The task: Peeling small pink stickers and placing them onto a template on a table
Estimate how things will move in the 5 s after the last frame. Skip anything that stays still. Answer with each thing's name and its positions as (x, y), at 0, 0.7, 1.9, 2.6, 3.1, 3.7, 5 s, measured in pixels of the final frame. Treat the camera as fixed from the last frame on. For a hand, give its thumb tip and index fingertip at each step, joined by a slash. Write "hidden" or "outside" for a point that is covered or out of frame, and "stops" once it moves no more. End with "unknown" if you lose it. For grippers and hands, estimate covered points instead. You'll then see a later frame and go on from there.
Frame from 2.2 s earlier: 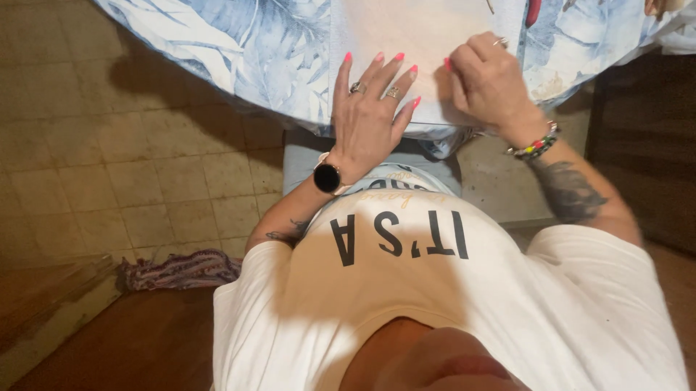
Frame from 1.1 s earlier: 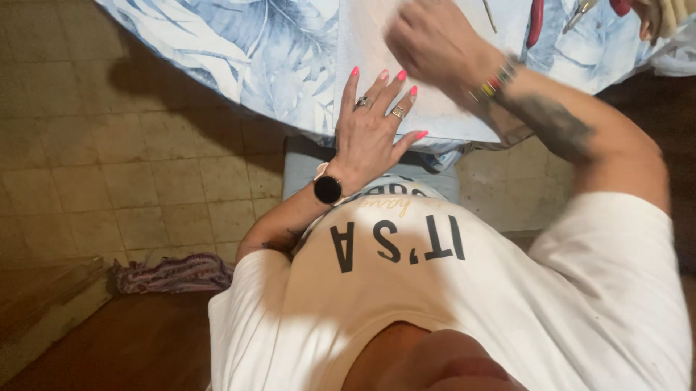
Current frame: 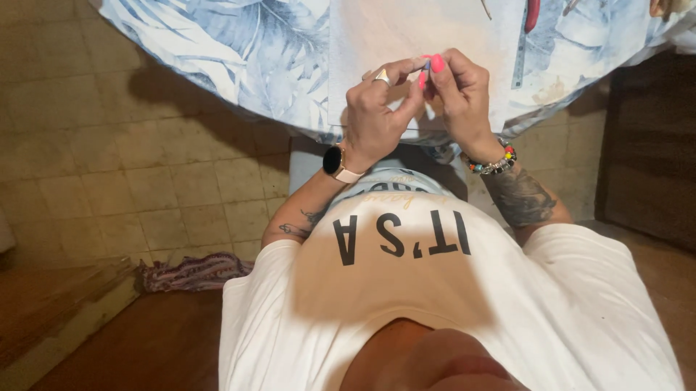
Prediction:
left hand: (421, 80)/(424, 63) (422, 83)/(423, 68) (415, 84)/(420, 74) (414, 82)/(419, 74) (415, 86)/(417, 74) (406, 99)/(408, 77) (407, 126)/(398, 85)
right hand: (434, 60)/(426, 82) (431, 67)/(423, 93) (429, 74)/(426, 94) (429, 72)/(432, 93) (431, 74)/(425, 92) (425, 70)/(431, 89) (383, 9)/(386, 21)

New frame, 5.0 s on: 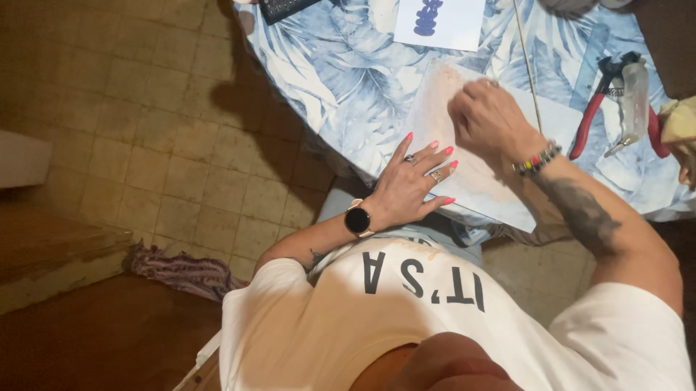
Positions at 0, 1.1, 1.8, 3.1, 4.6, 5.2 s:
small blue-purple piece: hidden (484, 164) (484, 164) hidden (472, 137) (469, 139)
left hand: (452, 201)/(453, 167) (474, 172)/(483, 159) (476, 170)/(483, 162) (458, 206)/(462, 169) (468, 149)/(472, 130) (464, 145)/(469, 132)
right hand: (461, 109)/(460, 117) (492, 160)/(480, 176) (491, 159)/(484, 175) (500, 172)/(512, 180) (479, 133)/(463, 148) (478, 139)/(458, 145)

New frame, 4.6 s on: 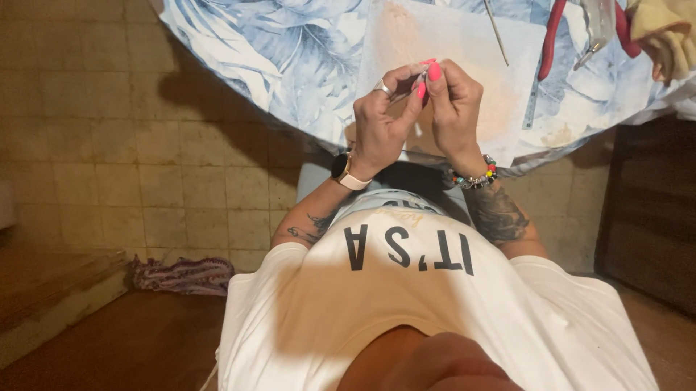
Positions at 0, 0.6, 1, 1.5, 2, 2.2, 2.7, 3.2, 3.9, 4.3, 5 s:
small blue-purple piece: (425, 74) (423, 77) (432, 84) hidden hidden hidden (406, 76) (412, 107) (421, 121) (420, 113) (418, 107)
left hand: (422, 90)/(423, 67) (418, 85)/(421, 69) (432, 101)/(427, 86) (412, 123)/(408, 91) (412, 125)/(407, 95) (411, 102)/(407, 71) (400, 86)/(407, 65) (408, 116)/(414, 98) (418, 129)/(425, 113) (413, 128)/(420, 104) (412, 117)/(416, 100)
right hand: (431, 68)/(419, 89) (432, 76)/(414, 86) (437, 78)/(428, 100) (413, 40)/(432, 49) (411, 82)/(423, 84) (429, 53)/(440, 67) (411, 74)/(404, 95) (418, 106)/(396, 113) (428, 119)/(412, 127) (427, 108)/(419, 125) (423, 104)/(418, 120)

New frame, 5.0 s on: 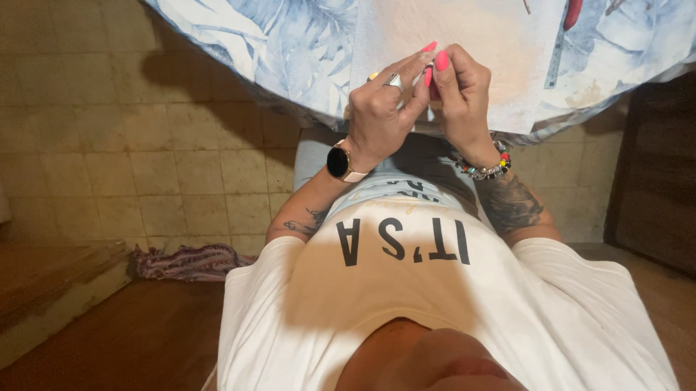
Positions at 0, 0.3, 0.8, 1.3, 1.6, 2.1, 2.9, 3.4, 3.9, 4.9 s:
small blue-purple piece: (432, 64) (432, 66) hidden hidden hidden hidden hidden hidden outside outside
left hand: (425, 77)/(429, 55) (427, 77)/(431, 57) (418, 85)/(420, 61) (412, 99)/(417, 78) (414, 101)/(416, 80) (426, 72)/(427, 44) outside outside outside outside
right hand: (438, 58)/(431, 81) (440, 63)/(431, 82) (439, 55)/(440, 81) (411, 0)/(417, 9) (412, 37)/(427, 47) (477, 29)/(491, 35) outside outside outside outside

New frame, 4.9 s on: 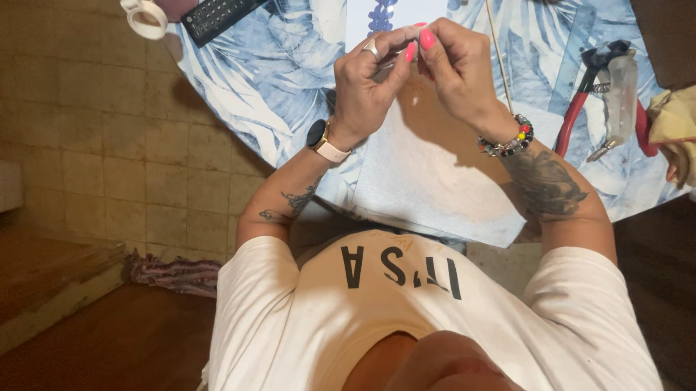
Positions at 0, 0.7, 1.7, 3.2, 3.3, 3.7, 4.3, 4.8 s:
small blue-purple piece: (416, 40) hidden hidden (453, 180) (453, 180) (456, 136) (461, 62) outside
left hand: (408, 49)/(419, 28) (412, 54)/(419, 32) (398, 187)/(399, 157) (443, 187)/(447, 177) (435, 187)/(444, 173) (415, 193)/(418, 165) (438, 130)/(444, 91) outside
right hand: (423, 33)/(417, 58) (423, 36)/(419, 61) (419, 176)/(432, 182) (459, 178)/(452, 189) (460, 178)/(453, 188) (450, 170)/(461, 178) (464, 93)/(464, 110) outside

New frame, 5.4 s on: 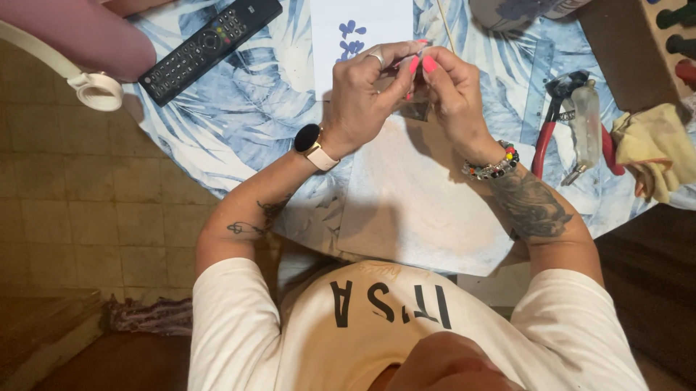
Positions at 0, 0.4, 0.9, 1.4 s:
right hand: (424, 62)/(410, 72) (418, 61)/(412, 75) (425, 57)/(430, 52) (422, 56)/(426, 55)

